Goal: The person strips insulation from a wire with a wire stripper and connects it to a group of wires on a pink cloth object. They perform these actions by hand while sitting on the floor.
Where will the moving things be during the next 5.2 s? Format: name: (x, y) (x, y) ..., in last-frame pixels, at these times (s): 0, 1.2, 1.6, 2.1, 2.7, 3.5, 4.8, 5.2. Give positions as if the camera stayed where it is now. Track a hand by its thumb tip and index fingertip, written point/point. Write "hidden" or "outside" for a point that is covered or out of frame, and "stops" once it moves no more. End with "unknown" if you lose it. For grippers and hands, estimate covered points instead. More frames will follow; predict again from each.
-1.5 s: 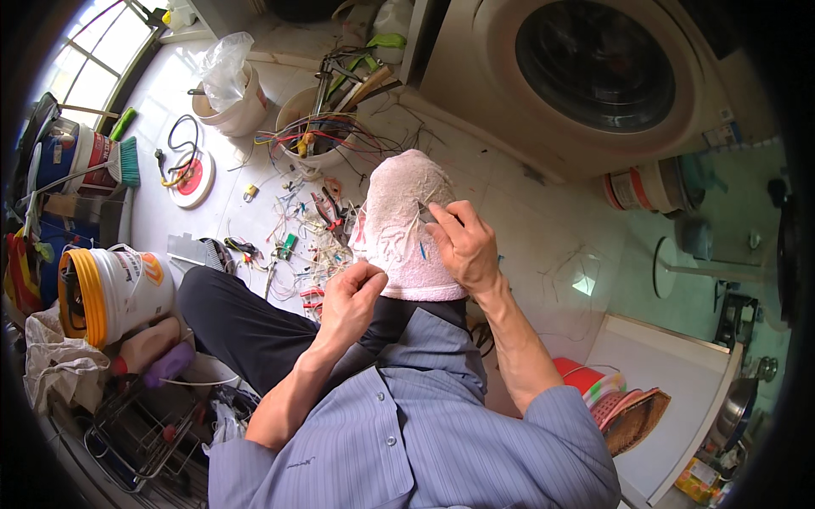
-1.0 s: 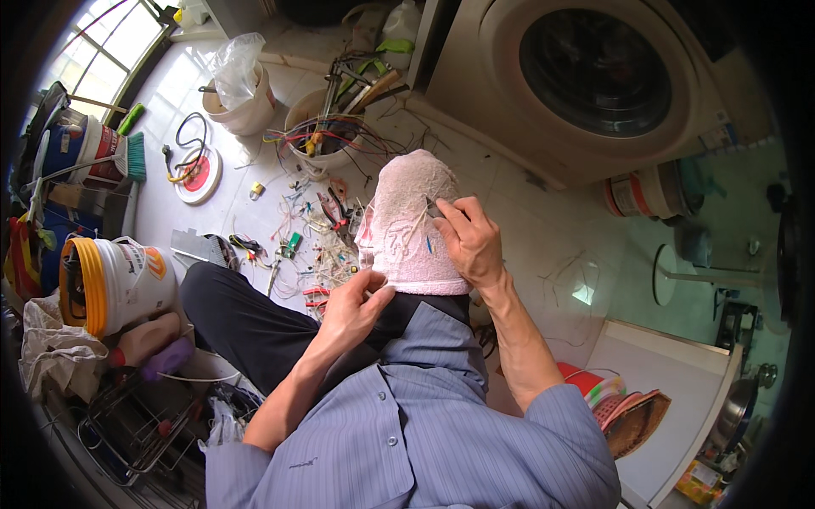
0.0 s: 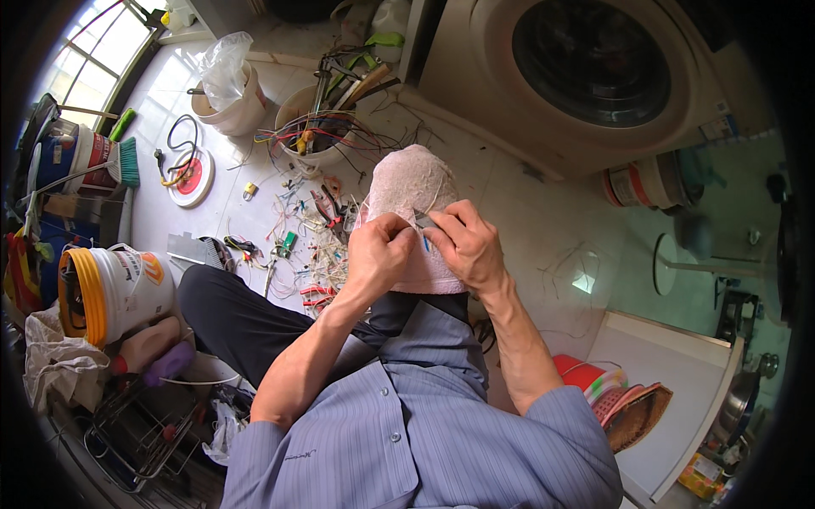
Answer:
grey metal utility knife: (425, 220) (424, 229) (443, 226) (460, 215) (444, 230) (441, 240) (421, 258) (417, 259)
thin white wire: (429, 204) (414, 232) (413, 237) (422, 255) (407, 246) (395, 250) (384, 270) (378, 272)
left hand: (409, 232)/(406, 236) (405, 244)/(403, 248) (399, 258)/(400, 262) (409, 278)/(409, 283) (399, 251)/(409, 251) (380, 247)/(386, 247) (373, 272)/(375, 268) (365, 271)/(370, 275)
right hand: (430, 233)/(436, 216) (430, 241)/(433, 222) (438, 237)/(446, 219) (433, 223)/(437, 230) (418, 226)/(416, 230) (410, 243)/(407, 243) (392, 262)/(393, 265) (390, 263)/(392, 266)

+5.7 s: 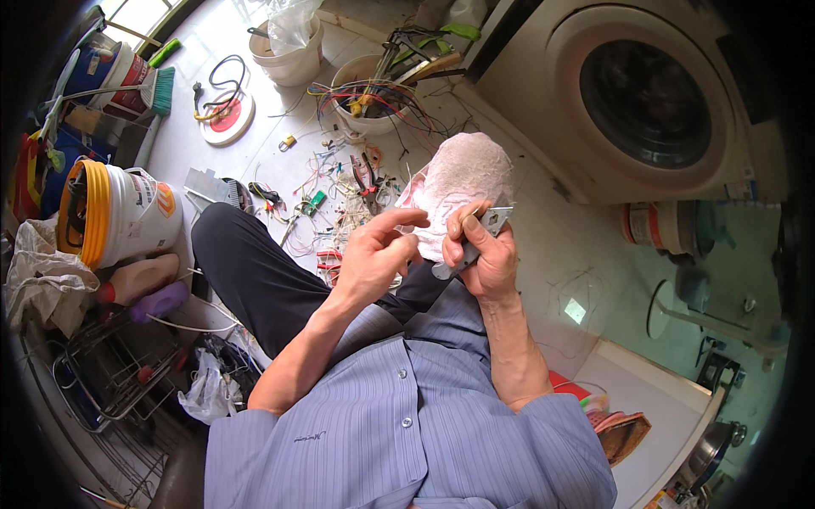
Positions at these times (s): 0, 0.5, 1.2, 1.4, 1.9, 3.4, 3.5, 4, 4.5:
grey metal utility knife: (489, 224) (491, 228) (480, 245) (472, 247) (493, 231) (560, 219) (565, 220) (552, 223) (558, 222)
thin white wire: (451, 230) (448, 237) (437, 257) (425, 262) (450, 260) (493, 209) (518, 210) (510, 193) (512, 197)
left hand: (411, 239)/(422, 219) (438, 245)/(445, 240) (425, 254)/(426, 255) (396, 254)/(397, 257) (427, 258)/(436, 250) (292, 232)/(294, 238) (242, 232)/(246, 239) (162, 274)/(165, 278) (305, 221)/(306, 198)
right hand: (476, 214)/(467, 223) (473, 220)/(466, 228) (455, 240)/(449, 249) (450, 245)/(453, 250) (474, 222)/(469, 230) (565, 193)/(563, 193) (570, 195)/(569, 196) (557, 200)/(557, 201) (562, 196)/(561, 196)

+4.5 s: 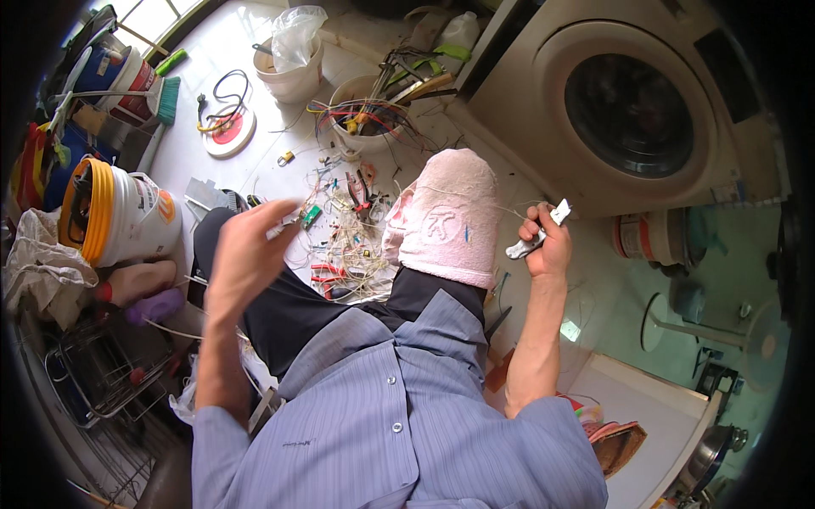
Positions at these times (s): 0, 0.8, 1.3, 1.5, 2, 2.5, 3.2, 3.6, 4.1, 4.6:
grey metal utility knife: (540, 229) (548, 226) (559, 224) (557, 218) (550, 220) (519, 234) (502, 240) stops
thin white wire: (494, 207) (489, 200) (509, 207) (517, 212) (508, 218) (491, 209) (474, 203) (469, 217) (461, 211) (461, 206)
left hand: (297, 230)/(297, 208) (407, 208)/(408, 199) (470, 214)/(479, 188) (492, 219)/(502, 195) (487, 228)/(492, 224) (483, 223)/(485, 225) (468, 223)/(468, 224) (463, 230)/(456, 237) (456, 240)/(454, 249) (410, 205)/(407, 195)
right hand: (543, 204)/(542, 205) (554, 201)/(552, 203) (557, 204)/(552, 205) (549, 201)/(545, 202) (536, 204)/(532, 207) (497, 224)/(489, 222) (475, 235)/(474, 238) (476, 235)/(474, 240) (479, 230)/(477, 235) (483, 229)/(481, 232)

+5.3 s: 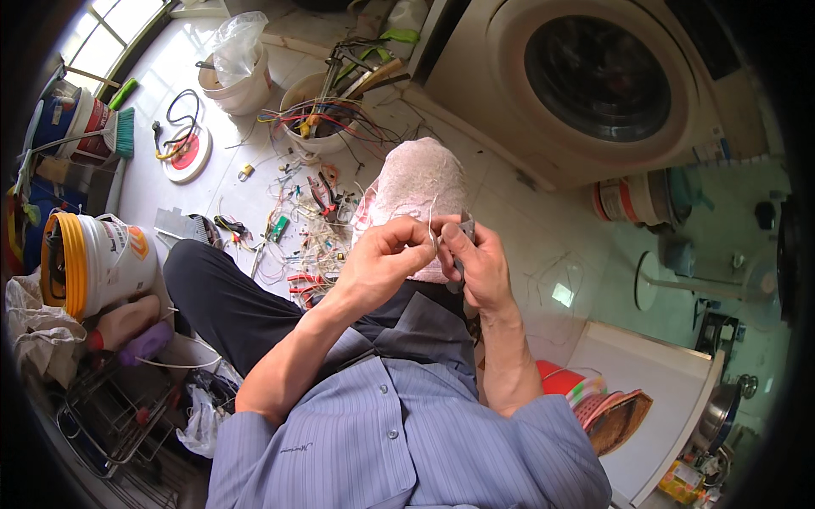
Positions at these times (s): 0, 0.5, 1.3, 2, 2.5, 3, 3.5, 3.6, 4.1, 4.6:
grey metal utility knife: (466, 233) (484, 225) (491, 231) (495, 210) (459, 217) (434, 219) (433, 217) (434, 217) (436, 217) (453, 219)
thin white wire: (432, 221) (442, 241) (442, 239) (448, 212) (437, 187) (437, 186) (438, 184) (439, 184) (441, 180) (446, 182)
left hand: (431, 247)/(429, 255) (428, 251)/(433, 258) (429, 251)/(432, 250) (432, 225)/(436, 224) (423, 213)/(420, 215) (413, 215)/(413, 218) (413, 218)/(413, 223) (412, 219)/(412, 224) (408, 211)/(421, 192) (414, 216)/(441, 194)
right hand: (444, 228)/(432, 228) (454, 217)/(453, 225) (457, 221)/(460, 234) (462, 198)/(470, 204) (449, 224)/(458, 201) (439, 233)/(441, 212) (438, 231)/(441, 211) (438, 230)/(441, 211) (440, 231)/(443, 213) (454, 231)/(455, 213)

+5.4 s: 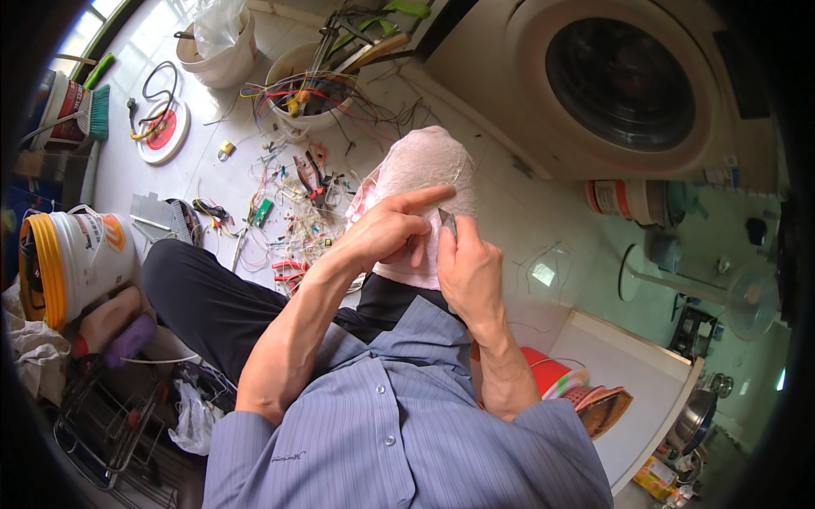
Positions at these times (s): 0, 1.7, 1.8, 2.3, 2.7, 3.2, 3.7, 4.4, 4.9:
grey metal utility knife: (448, 223) (467, 258) (465, 258) (458, 252) (467, 233) (487, 251) (510, 233) (446, 278) (459, 262)
thin white wire: (455, 178) (448, 205) (447, 206) (452, 206) (459, 196) (449, 224) (468, 219) (417, 258) (421, 251)
left hand: (422, 231)/(448, 197) (432, 238)/(446, 192) (434, 238)/(446, 192) (434, 233)/(439, 232) (436, 243)/(438, 246) (425, 235)/(427, 242) (412, 256)/(413, 265) (418, 271)/(420, 276) (387, 279)/(387, 272)
right hand: (447, 229)/(455, 231) (455, 223)/(453, 228) (454, 223)/(452, 229) (446, 221)/(445, 230) (451, 237)/(456, 249) (470, 227)/(465, 229) (512, 193)/(506, 195) (426, 252)/(423, 257) (452, 224)/(444, 233)

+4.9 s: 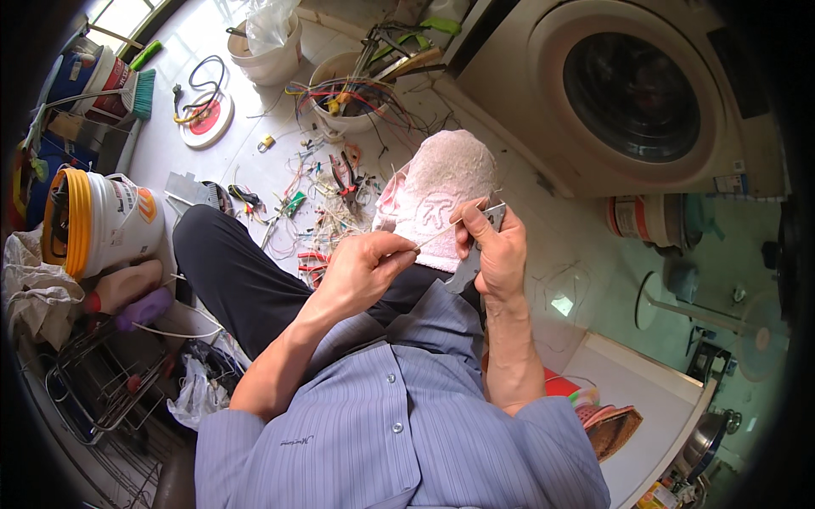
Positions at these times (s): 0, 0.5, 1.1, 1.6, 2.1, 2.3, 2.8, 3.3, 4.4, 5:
grey metal utility knife: (478, 242) (494, 232) (481, 244) (463, 254) (460, 258) (456, 262) (467, 261) (457, 258) (448, 252) (496, 227)
thin white wire: (443, 230) (464, 219) (451, 221) (437, 238) (429, 229) (427, 234) (440, 237) (435, 236) (428, 236) (466, 203)
left hand: (410, 256)/(410, 251) (303, 261)/(304, 244) (427, 237)/(425, 228) (431, 244)/(433, 249) (406, 230)/(407, 234) (407, 232)/(410, 229) (428, 244)/(430, 236) (428, 239)/(426, 233) (423, 244)/(428, 234) (438, 220)/(438, 224)
right hand: (473, 205)/(465, 215) (489, 196)/(487, 205) (483, 202)/(477, 209) (442, 233)/(441, 236) (447, 235)/(441, 236) (452, 238)/(446, 239) (455, 237)/(456, 239) (441, 238)/(439, 243) (425, 247)/(424, 242) (491, 183)/(487, 186)

